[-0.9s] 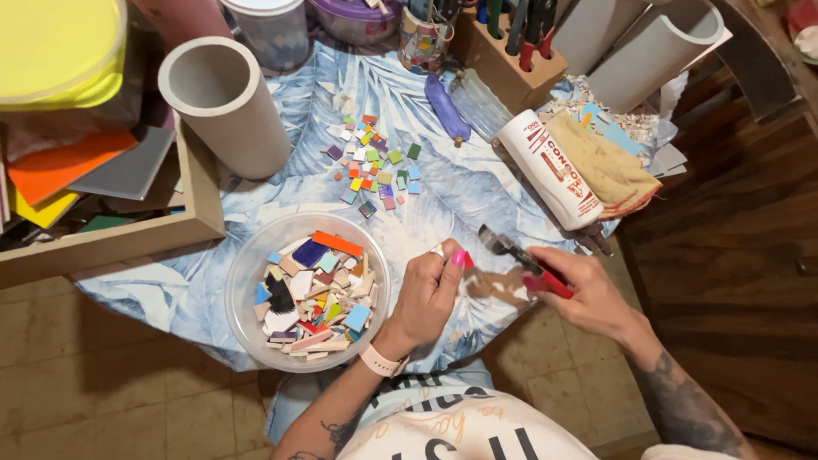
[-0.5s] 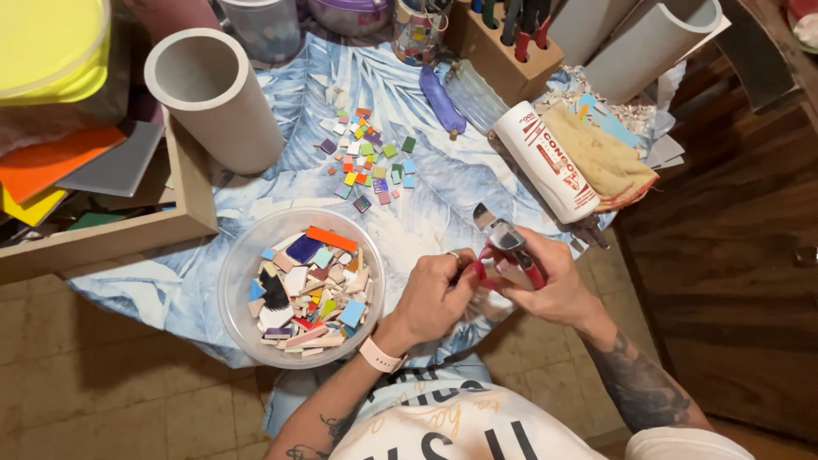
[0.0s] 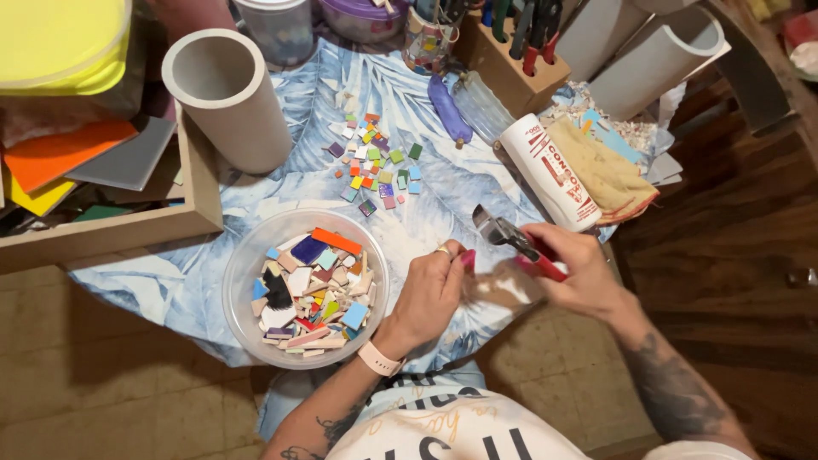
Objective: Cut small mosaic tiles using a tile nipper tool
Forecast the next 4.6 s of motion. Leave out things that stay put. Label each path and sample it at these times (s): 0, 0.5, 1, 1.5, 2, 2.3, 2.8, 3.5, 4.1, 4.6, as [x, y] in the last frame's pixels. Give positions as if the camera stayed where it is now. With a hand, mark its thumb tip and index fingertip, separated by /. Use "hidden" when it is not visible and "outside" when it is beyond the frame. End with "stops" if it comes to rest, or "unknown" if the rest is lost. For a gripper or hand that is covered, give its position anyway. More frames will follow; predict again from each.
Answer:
red-handled tile nipper: [518, 241] [528, 261] [525, 265] [523, 265] [523, 264] [522, 265] [522, 266] [521, 267] [547, 207] [516, 267]
left hand: [458, 256]/[465, 273] [467, 256]/[470, 275] [468, 256]/[469, 273] [466, 255]/[465, 273] [467, 256]/[465, 272] [466, 256]/[464, 272] [463, 256]/[464, 272] [464, 258]/[464, 274] [471, 276]/[464, 271] [462, 255]/[464, 270]
right hand: [520, 264]/[519, 233] [551, 282]/[534, 261] [550, 286]/[528, 259] [549, 287]/[526, 261] [550, 286]/[524, 256] [553, 286]/[525, 258] [551, 285]/[523, 258] [548, 287]/[529, 265] [525, 238]/[511, 228] [542, 290]/[520, 258]

